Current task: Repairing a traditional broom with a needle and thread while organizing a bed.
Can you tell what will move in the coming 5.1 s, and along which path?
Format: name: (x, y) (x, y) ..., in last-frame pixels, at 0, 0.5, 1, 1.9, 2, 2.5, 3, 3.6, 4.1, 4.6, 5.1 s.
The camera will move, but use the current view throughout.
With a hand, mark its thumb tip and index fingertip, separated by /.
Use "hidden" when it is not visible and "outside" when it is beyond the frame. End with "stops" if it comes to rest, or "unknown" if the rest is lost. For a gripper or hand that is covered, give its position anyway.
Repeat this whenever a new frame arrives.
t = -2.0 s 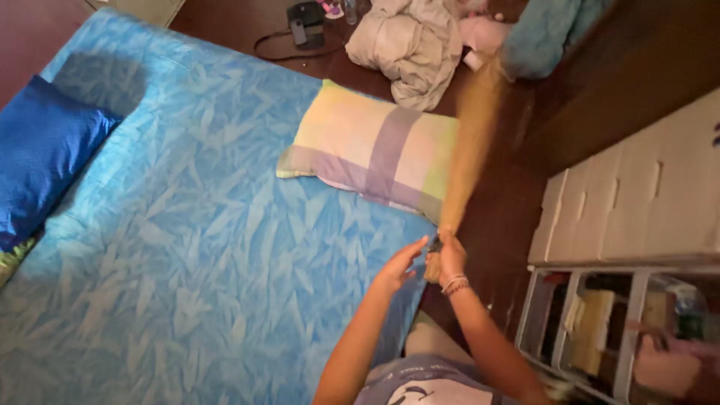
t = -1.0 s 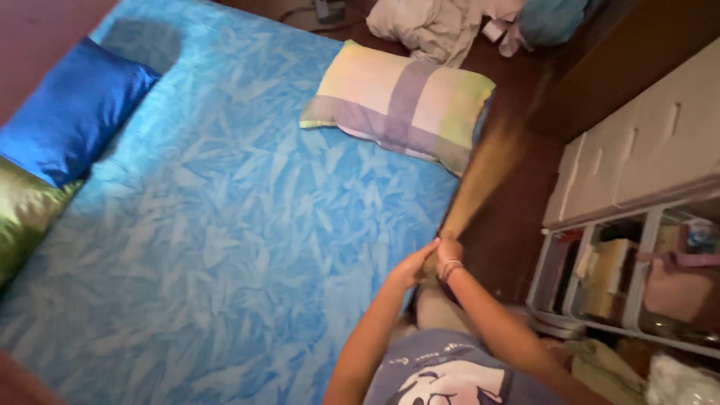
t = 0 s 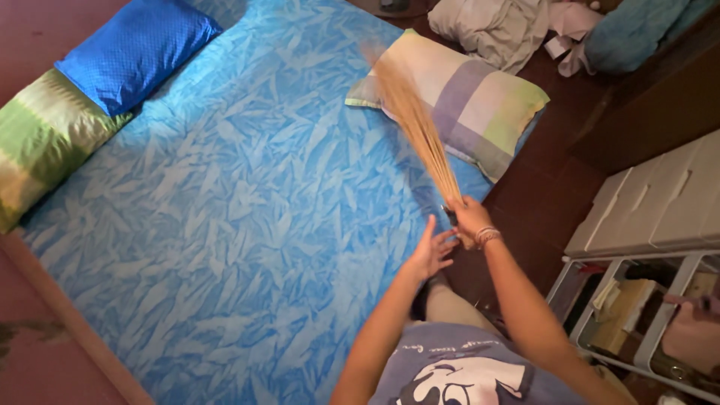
straw stick broom: (426, 144) (459, 147) (335, 196) (339, 156) stops
pastel plaid pillow: (452, 104) (452, 104) (452, 104) (452, 104) outside (424, 39) (423, 52) (429, 37) outside (483, 74) (431, 98)
left hand: (431, 218)/(458, 230) (444, 224)/(455, 228) (407, 236)/(381, 253) (479, 156)/(466, 156) (476, 152)/(454, 155) (466, 178)/(438, 186) (439, 169)/(430, 171) (395, 125)/(392, 127) (383, 12)/(370, 7) (397, 34)/(381, 37) (350, 63)/(346, 70)
right hand: (450, 196)/(450, 203) (457, 198)/(461, 202) (400, 230)/(398, 222) (541, 115)/(535, 115) (536, 107)/(531, 108) (523, 112)/(518, 96) (527, 99)/(530, 103) (528, 7)/(527, 16) outside outside outside

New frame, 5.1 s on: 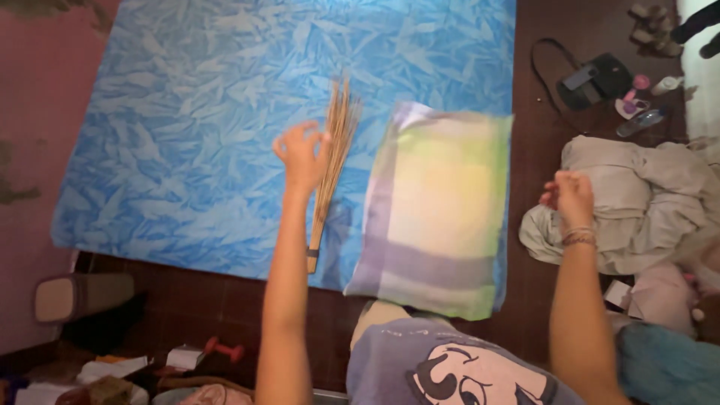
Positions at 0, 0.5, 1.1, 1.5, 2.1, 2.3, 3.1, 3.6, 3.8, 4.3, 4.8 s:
straw stick broom: (330, 174) (330, 174) (317, 178) (348, 163) (352, 179) (361, 181) (482, 222) (496, 228) (498, 220) (503, 224) (435, 203)
left hand: (327, 138)/(323, 139) (335, 233)/(334, 233) (316, 249)/(314, 250) (329, 248)/(328, 247) (306, 248)/(306, 248) (332, 248)/(338, 249) (436, 266)/(447, 279) (440, 267)/(452, 279) (437, 266)/(448, 277) (440, 266)/(446, 279) (426, 258)/(442, 273)
right hand: (562, 173)/(562, 174) (462, 222)/(458, 224) (377, 232)/(378, 237) (350, 249)/(357, 247) (338, 238)/(342, 237) (348, 233)/(353, 241) (470, 259)/(464, 273) (472, 251)/(464, 265) (462, 254)/(468, 261) (470, 246)/(464, 252) (429, 260)/(430, 257)

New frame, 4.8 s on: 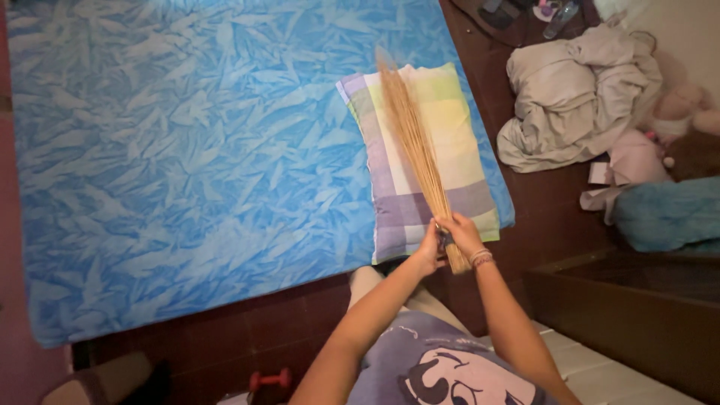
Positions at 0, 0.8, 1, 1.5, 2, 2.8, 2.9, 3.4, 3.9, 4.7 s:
straw stick broom: (421, 163) (415, 168) (420, 165) (467, 151) (477, 164) (444, 208) (444, 246) (423, 246) (423, 233) (379, 214)
left hand: (432, 217)/(449, 228) (432, 221)/(455, 237) (435, 218)/(453, 233) (448, 211)/(466, 224) (443, 215)/(458, 234) (412, 249)/(414, 260) (398, 274)/(396, 284) (373, 274)/(373, 284) (363, 275)/(363, 283) (334, 271)/(340, 272)
right hand: (438, 217)/(437, 214) (436, 219)/(434, 220) (441, 217)/(437, 219) (457, 206)/(454, 209) (458, 211)/(453, 214) (420, 244)/(414, 246) (412, 263)/(406, 264) (384, 265)/(382, 264) (380, 263)/(382, 263) (350, 254)/(350, 255)

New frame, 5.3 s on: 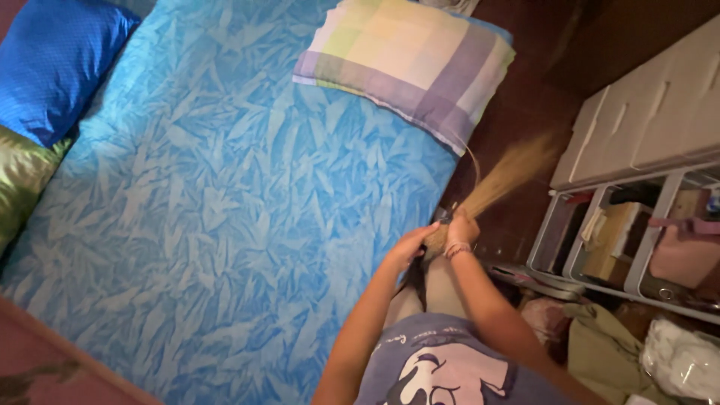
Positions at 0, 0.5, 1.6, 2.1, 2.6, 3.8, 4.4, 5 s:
straw stick broom: (491, 188) (440, 109) (456, 109) (423, 74) (498, 110) (318, 147) (263, 176) (263, 176)
left hand: (437, 226)/(438, 230) (421, 205)/(431, 205) (425, 188)/(441, 192) (412, 179)/(435, 185) (415, 180)/(439, 186) (365, 183)/(346, 181) (388, 154)/(390, 154) (490, 23)/(493, 24)
right hand: (459, 207)/(456, 214) (425, 182)/(433, 172) (450, 155)/(449, 160) (422, 133)/(424, 131) (471, 139)/(464, 146) (346, 191)/(349, 173) (407, 131)/(399, 140) outside

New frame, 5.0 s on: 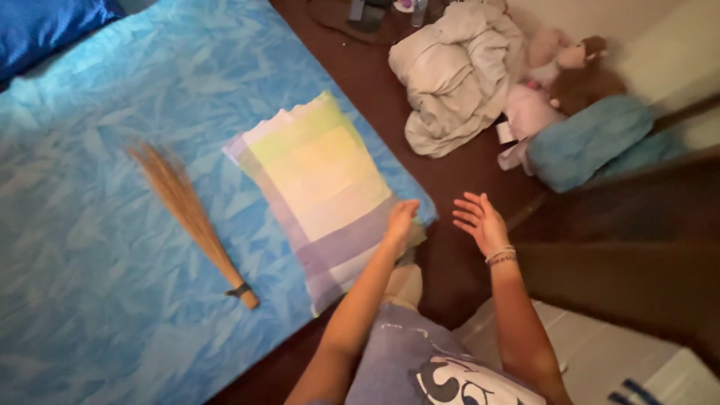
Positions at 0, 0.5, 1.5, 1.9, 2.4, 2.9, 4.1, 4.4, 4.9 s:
pastel plaid pillow: (324, 197) (324, 197) (324, 197) (324, 197) (324, 197) (309, 226) (199, 27) outside outside
left hand: (417, 202)/(421, 202) (431, 146)/(434, 147) (318, 109)/(320, 102) (288, 128)/(289, 127) (327, 154)/(334, 148) (329, 135)/(344, 144) (352, 130)/(361, 141) (249, 91)/(255, 102) outside
right hand: (485, 195)/(465, 194) (526, 124)/(507, 129) (340, 4)/(337, 20) (267, 45)/(270, 58) (252, 134)/(251, 141) (245, 173)/(241, 189) (112, 42)/(114, 41) outside outside

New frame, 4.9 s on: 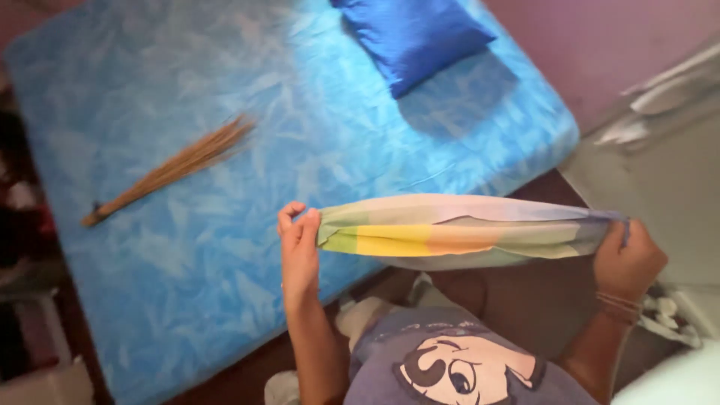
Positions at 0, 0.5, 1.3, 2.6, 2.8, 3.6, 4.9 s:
pastel plaid pillow: (464, 231) (531, 145) (498, 102) (481, 107) (480, 104) (466, 92) (463, 99)
left hand: (314, 217)/(323, 219) (398, 148)/(403, 156) (400, 86)/(401, 93) (435, 132)/(431, 142) (436, 130)/(430, 140) (392, 69)/(389, 69) (374, 73)/(371, 77)
right hand: (616, 228)/(620, 250) (682, 103)/(678, 118) (574, 12)/(577, 21) (526, 73)/(528, 78) (526, 71)/(528, 76) (466, 17)/(467, 17) (453, 36)/(450, 27)

